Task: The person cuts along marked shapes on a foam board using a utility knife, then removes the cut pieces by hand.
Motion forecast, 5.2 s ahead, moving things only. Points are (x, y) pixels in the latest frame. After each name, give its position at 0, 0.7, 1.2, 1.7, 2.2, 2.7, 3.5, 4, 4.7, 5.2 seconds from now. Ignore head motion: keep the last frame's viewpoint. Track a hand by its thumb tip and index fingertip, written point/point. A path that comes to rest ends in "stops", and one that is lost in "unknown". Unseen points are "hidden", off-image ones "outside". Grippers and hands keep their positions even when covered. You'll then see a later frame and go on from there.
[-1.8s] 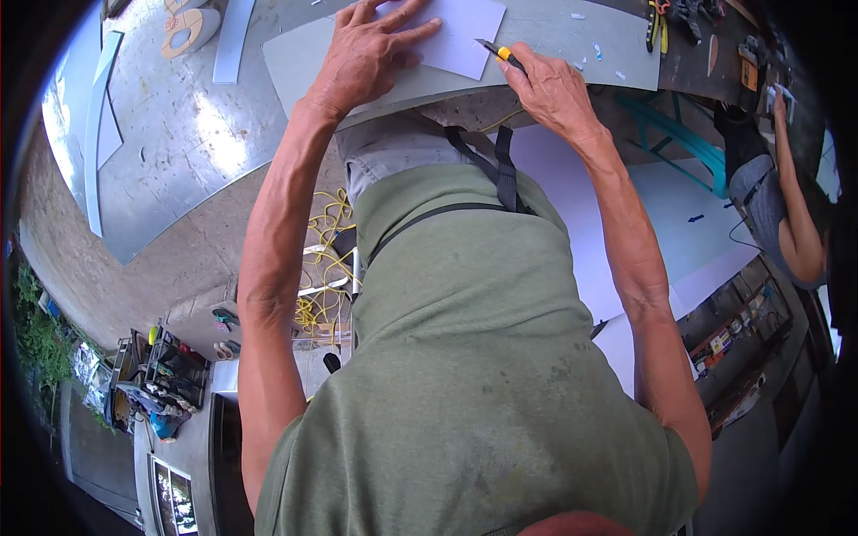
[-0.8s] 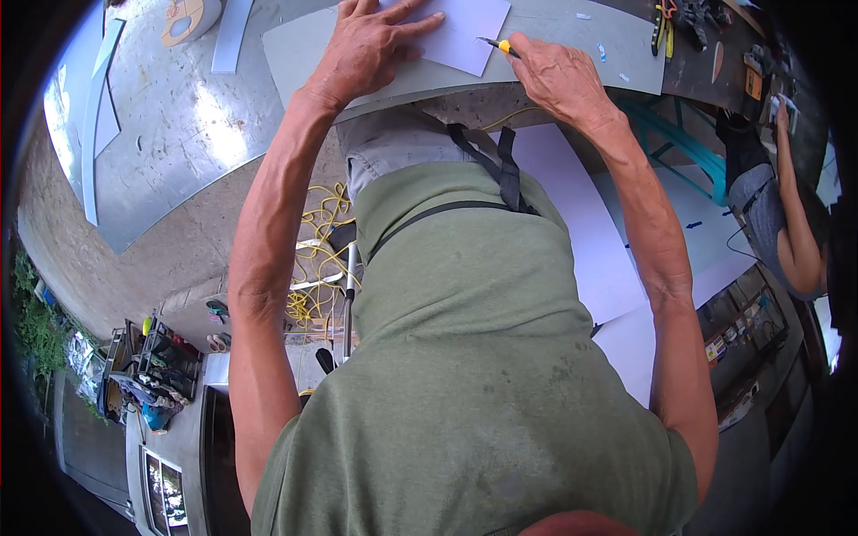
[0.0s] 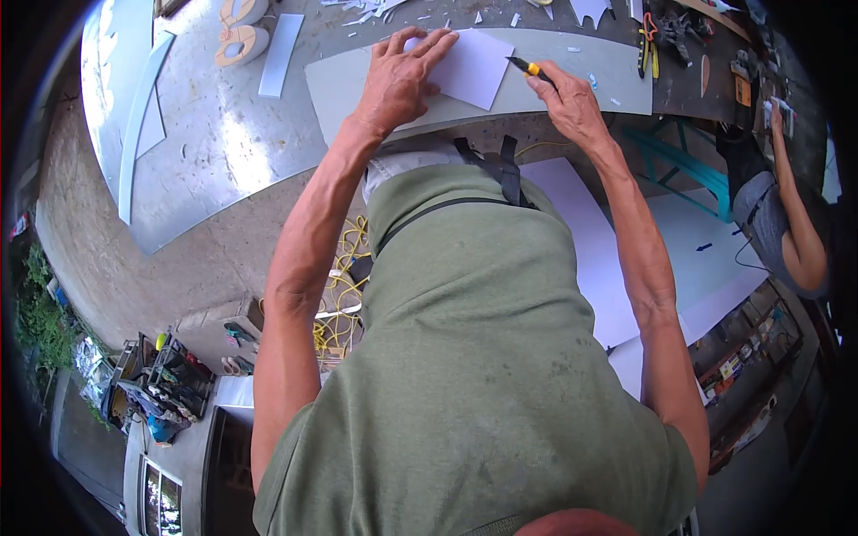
white foam board piece: (466, 67) (447, 59) (458, 66) (451, 85) (450, 82) (452, 82) (453, 90) (449, 95) (469, 75) (467, 70)
yellow and black utility knife: (539, 74) (582, 32) stops
small oval foam cutout: hidden hidden hidden (471, 86) (472, 79) (475, 81) hidden hidden (491, 78) hidden
left hand: (429, 85)/(455, 36) (426, 60)/(419, 49) (454, 73)/(450, 72) (448, 98)/(448, 95) (447, 86)/(451, 82) (453, 87)/(457, 83) (457, 97)/(462, 93) (457, 99)/(462, 94) (477, 90)/(459, 77) (473, 86)/(462, 68)
right hand: (532, 80)/(536, 77) (471, 61)/(475, 49) (493, 67)/(473, 51) (483, 94)/(463, 78) (485, 89)/(471, 57) (478, 86)/(482, 58) (488, 99)/(479, 70) (486, 104)/(473, 80) (490, 77)/(493, 66) (527, 64)/(494, 51)

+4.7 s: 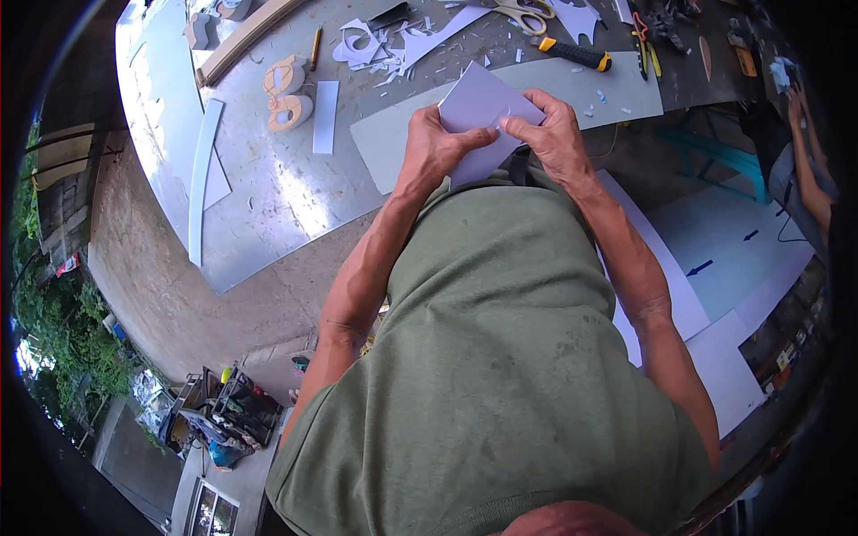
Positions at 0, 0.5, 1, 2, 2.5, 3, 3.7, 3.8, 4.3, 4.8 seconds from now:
white foam board piece: (484, 121) (479, 118) (479, 117) (469, 110) (468, 144) (421, 162) (422, 155) (426, 152) (447, 121) (449, 124)
yellow and black utility knife: (574, 54) (574, 54) (574, 54) (574, 54) (560, 52) (485, 125) (544, 110) (543, 114) (533, 132) (506, 143)
small oval foam cutout: (501, 121) hidden hidden hidden (483, 103) hidden hidden hidden hidden hidden
left hand: (491, 133)/(477, 122) (487, 131)/(477, 115) (474, 107)/(470, 102) (440, 98)/(448, 99) (446, 149)/(453, 132) (407, 167)/(403, 144) (398, 154)/(385, 124) (402, 149)/(396, 123) (442, 108)/(449, 79) (468, 144)/(434, 110)
right hand: (501, 119)/(503, 108) (523, 106)/(498, 97) (505, 91)/(482, 97) (507, 100)/(495, 109) (567, 64)/(564, 40) (483, 103)/(468, 102) (542, 95)/(533, 93) (540, 101)/(533, 97) (524, 125)/(522, 121) (498, 141)/(500, 130)

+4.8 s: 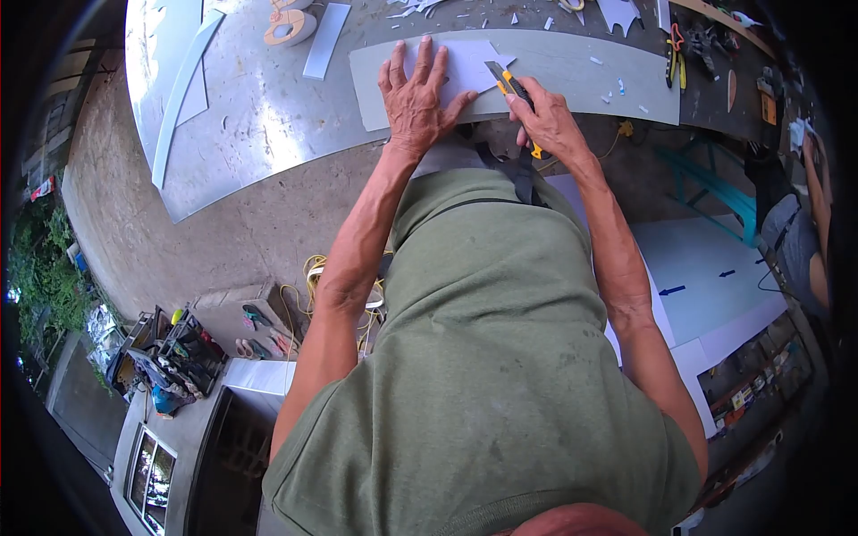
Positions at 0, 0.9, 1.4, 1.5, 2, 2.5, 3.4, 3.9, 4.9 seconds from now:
white foam board piece: (460, 70) (462, 73) (459, 57) (469, 45) (472, 41) (476, 47) (476, 46) (475, 46) hidden
yellow and black utility knife: (517, 102) (518, 80) (509, 102) (506, 107) (491, 71) (488, 74) (481, 72) (469, 64) (472, 71)
left hand: (474, 96)/(447, 52) (472, 100)/(443, 54) (424, 61)/(452, 28) (421, 65)/(423, 27) (470, 80)/(429, 40) (471, 84)/(442, 37) stops
right hand: (509, 97)/(512, 90) (509, 78)/(516, 70) (500, 94)/(503, 88) (501, 97)/(499, 91) (491, 78)/(499, 68) (486, 83)/(498, 73) (484, 80)/(496, 75) (487, 82)/(492, 70) (490, 86)/(495, 79)

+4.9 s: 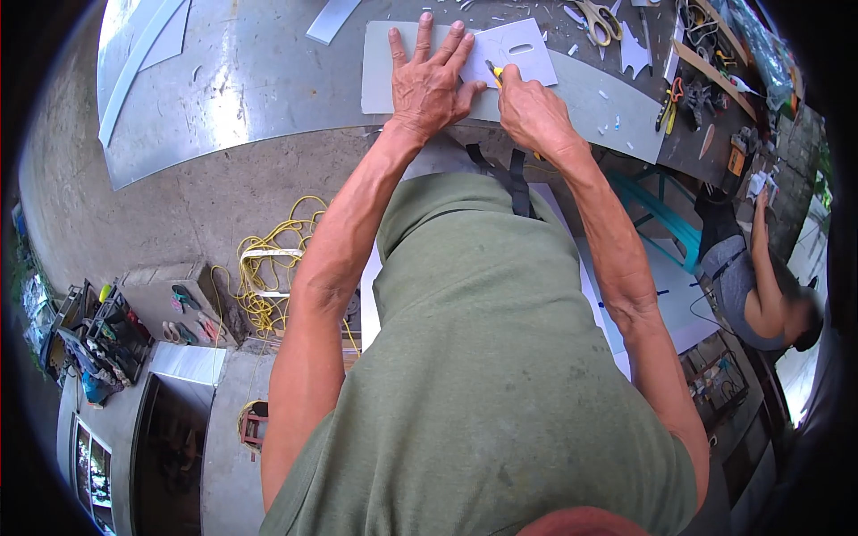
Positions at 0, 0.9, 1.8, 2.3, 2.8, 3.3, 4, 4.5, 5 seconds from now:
yellow and black utility knife: (501, 78) (507, 83) (512, 88) (512, 86) (515, 90) (514, 92) (541, 84) (535, 90) (535, 93)
right hand: (511, 97)/(514, 90) (516, 98)/(521, 92) (526, 102)/(529, 96) (518, 97)/(527, 92) (521, 100)/(530, 96) (517, 108)/(525, 105) (547, 94)/(554, 86) (544, 105)/(548, 100) (542, 108)/(546, 104)

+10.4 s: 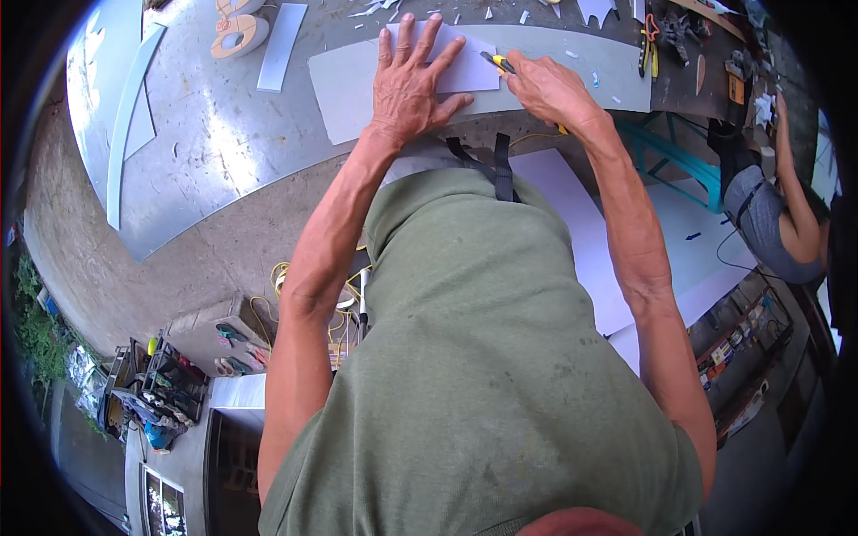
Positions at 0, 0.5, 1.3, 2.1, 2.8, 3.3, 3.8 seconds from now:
white foam board piece: (454, 59) (454, 60) (465, 69) (470, 66) (472, 68) (480, 75) (483, 74)
yellow and black utility knife: (508, 67) (500, 73) (522, 68) (511, 76) (511, 85) (523, 68) (515, 68)
left hand: (471, 94)/(460, 38) (470, 92)/(463, 45) (469, 102)/(459, 52) (471, 97)/(464, 52) (471, 97)/(466, 53) (485, 114)/(475, 58) (497, 114)/(470, 51)
right hand: (507, 76)/(520, 73) (503, 90)/(515, 87) (524, 74)/(534, 75) (510, 91)/(523, 90) (502, 101)/(510, 106) (526, 79)/(535, 73) (519, 80)/(529, 78)

